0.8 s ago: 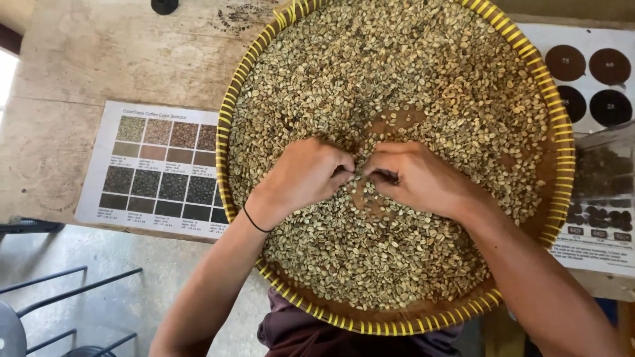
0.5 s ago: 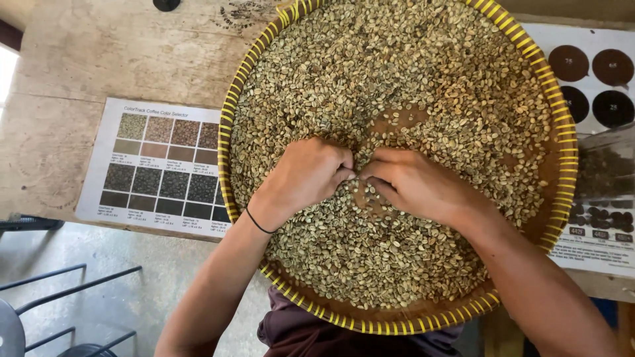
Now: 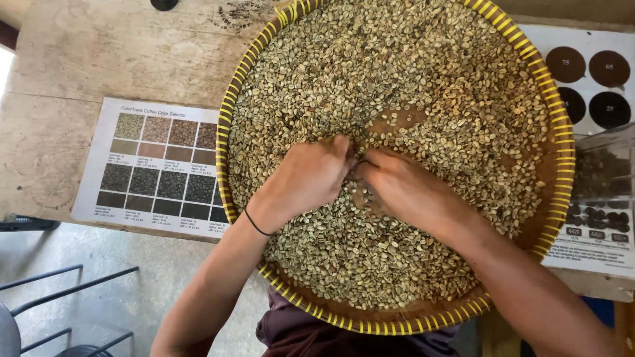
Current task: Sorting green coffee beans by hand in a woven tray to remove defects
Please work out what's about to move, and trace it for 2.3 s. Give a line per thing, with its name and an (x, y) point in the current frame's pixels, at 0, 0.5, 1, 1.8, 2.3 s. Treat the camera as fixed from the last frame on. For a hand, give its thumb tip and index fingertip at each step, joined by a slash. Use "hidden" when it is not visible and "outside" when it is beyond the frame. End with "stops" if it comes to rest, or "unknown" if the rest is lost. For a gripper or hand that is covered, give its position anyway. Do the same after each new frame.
left hand: (338, 164)/(343, 161) (350, 137)/(355, 141) (344, 119)/(337, 158) (352, 131)/(349, 168) (360, 140)/(346, 179)
right hand: (378, 186)/(362, 182) (383, 138)/(382, 137) (376, 179)/(370, 178) (381, 187)/(373, 185) (367, 203)/(365, 203)

